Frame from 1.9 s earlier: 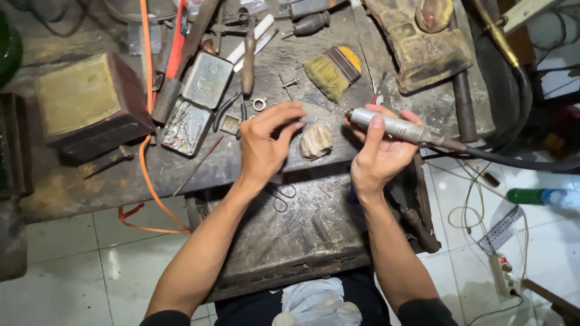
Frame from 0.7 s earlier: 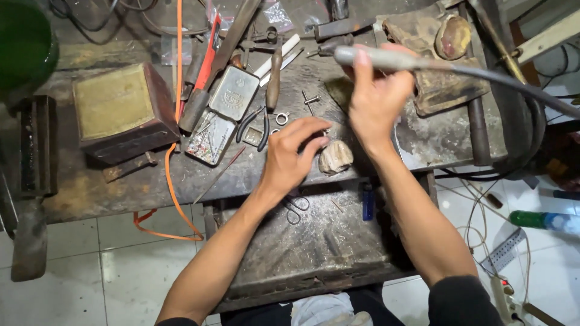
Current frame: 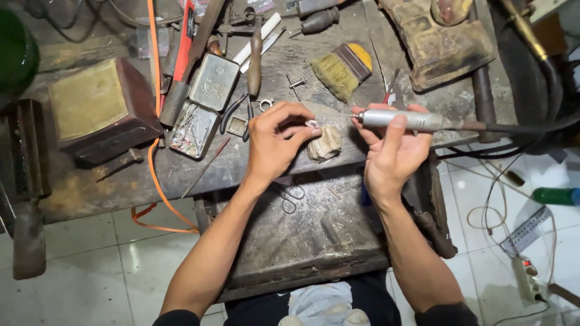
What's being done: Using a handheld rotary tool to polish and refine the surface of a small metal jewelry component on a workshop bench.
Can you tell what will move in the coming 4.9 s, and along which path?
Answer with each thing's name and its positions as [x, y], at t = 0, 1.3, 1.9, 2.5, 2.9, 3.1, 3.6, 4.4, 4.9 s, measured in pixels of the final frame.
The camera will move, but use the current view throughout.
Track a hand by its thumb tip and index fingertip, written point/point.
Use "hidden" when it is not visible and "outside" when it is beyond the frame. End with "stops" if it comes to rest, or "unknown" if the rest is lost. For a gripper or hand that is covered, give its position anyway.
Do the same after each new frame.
silver rotary tool handpiece: [403, 120] [399, 132] stops
small silver ring: [313, 124] [332, 127] stops
left hand: [321, 130]/[314, 115] [328, 129]/[327, 124] [328, 130]/[326, 124] [328, 129]/[328, 126] [329, 131]/[328, 129] [332, 131]/[329, 129] [332, 132]/[328, 130] [331, 133]/[328, 129] [325, 132]/[325, 126]
right hand: [401, 117]/[411, 107] [381, 121]/[394, 118] [380, 121]/[396, 118] [377, 120]/[393, 116] [375, 126]/[394, 123] [374, 127]/[392, 124] [372, 127]/[391, 121] [367, 127]/[389, 122] [377, 124]/[393, 120]

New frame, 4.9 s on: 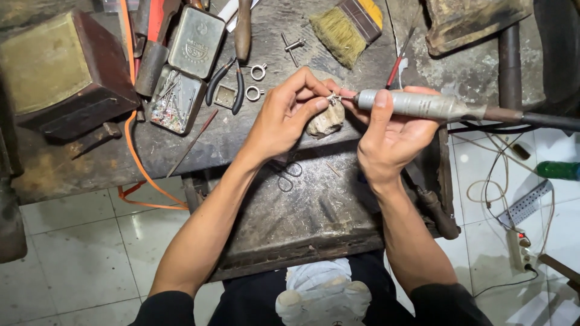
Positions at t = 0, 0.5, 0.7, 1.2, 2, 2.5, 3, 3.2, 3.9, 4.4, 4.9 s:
silver rotary tool handpiece: [414, 104] [411, 103] [411, 101] [409, 104] [414, 104] [426, 58] outside outside [405, 96] [407, 104] [406, 108]
right hand: [388, 93]/[407, 88] [383, 90]/[401, 86] [382, 90]/[399, 86] [371, 92]/[388, 86] [379, 93]/[399, 89] [392, 44]/[403, 37] outside outside [377, 86]/[384, 78] [388, 93]/[395, 89] [386, 95]/[395, 91]

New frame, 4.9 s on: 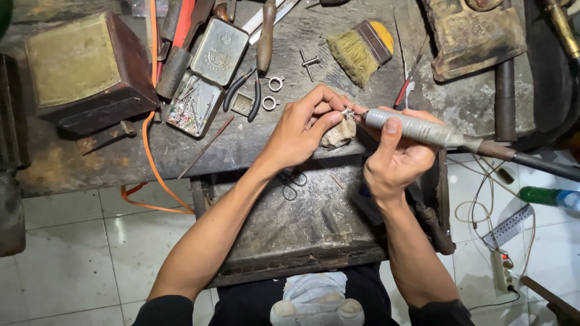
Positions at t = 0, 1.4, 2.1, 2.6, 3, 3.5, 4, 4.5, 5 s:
silver rotary tool handpiece: [416, 129] [409, 130] [409, 44] outside outside [416, 126] [413, 127] [410, 124] [408, 123]
right hand: [398, 116]/[406, 112] [377, 117]/[387, 112] [377, 38]/[382, 36] outside outside/[348, 2] [388, 111]/[396, 108] [389, 115]/[395, 112] [379, 115]/[389, 114] [378, 116]/[387, 117]

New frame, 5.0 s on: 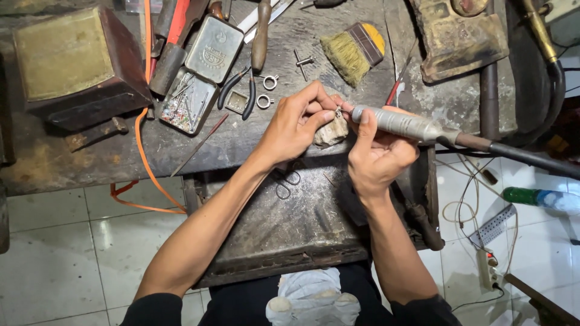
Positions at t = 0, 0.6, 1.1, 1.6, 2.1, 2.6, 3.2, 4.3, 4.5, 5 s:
silver rotary tool handpiece: [399, 123] [418, 116] outside outside [430, 81] [421, 102] [411, 117] [402, 117] [399, 117] [398, 114]
small silver ring: [338, 111] [338, 110] [334, 112] [325, 106] [330, 110] [329, 102] [341, 111] stops
left hand: [335, 113]/[336, 109] [334, 111]/[335, 108] [327, 114]/[329, 112] [329, 114]/[323, 95] [342, 119]/[327, 96] [329, 108]/[329, 93] [337, 112]/[336, 107] [340, 116]/[333, 115] stops
right hand: [370, 116]/[379, 117] [383, 97]/[390, 96] outside outside [415, 72]/[417, 66] [406, 94]/[405, 87] [394, 107]/[392, 100] [372, 108]/[385, 105] [365, 108]/[381, 108] [370, 120]/[381, 121]

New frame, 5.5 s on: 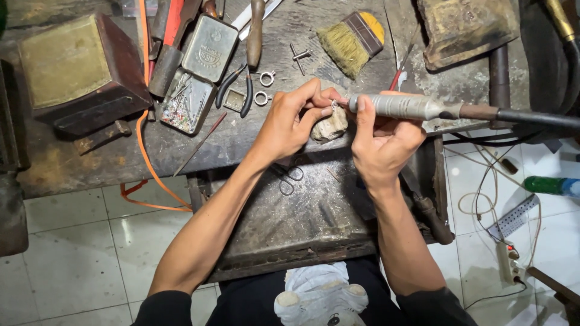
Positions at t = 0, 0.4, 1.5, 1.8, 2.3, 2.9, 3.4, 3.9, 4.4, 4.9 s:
silver rotary tool handpiece: [397, 106] [396, 106] outside outside [404, 104] [404, 102] [401, 94] [399, 100] [396, 104] [402, 105]
left hand: [337, 110]/[329, 109] [337, 109]/[329, 108] [325, 107]/[318, 109] [326, 108]/[319, 108] [332, 106]/[329, 102] stops
right hand: [360, 100]/[376, 102] [357, 100]/[373, 101] outside outside [378, 100]/[387, 98] [379, 95]/[383, 93] [367, 90]/[380, 91] [363, 98]/[377, 98] [361, 98]/[375, 101] [378, 96]/[380, 100]

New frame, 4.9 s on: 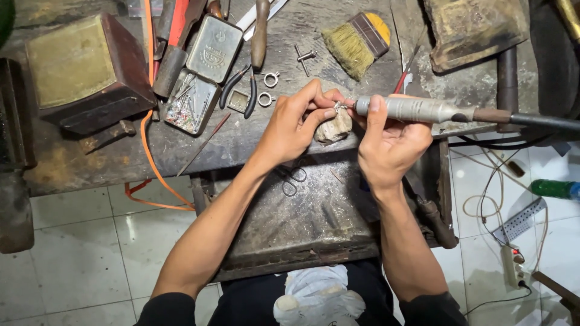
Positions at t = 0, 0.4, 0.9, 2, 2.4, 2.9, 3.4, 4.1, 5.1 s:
silver rotary tool handpiece: [407, 109] [403, 107] [402, 106] [374, 2] outside [428, 48] [410, 112] [396, 109] [408, 110]
left hand: [340, 110]/[334, 108] [340, 112]/[334, 109] [339, 112]/[333, 110] [328, 112]/[338, 101] [324, 110]/[335, 93] [329, 109]/[334, 97] [333, 106]/[335, 99] [337, 112]/[330, 110] [335, 112]/[338, 98]
right hand: [383, 100]/[385, 103] [367, 110]/[378, 112] [364, 102]/[375, 106] outside outside [391, 39]/[389, 33] [383, 104]/[391, 97] [358, 104]/[375, 100] [377, 101]/[383, 96]

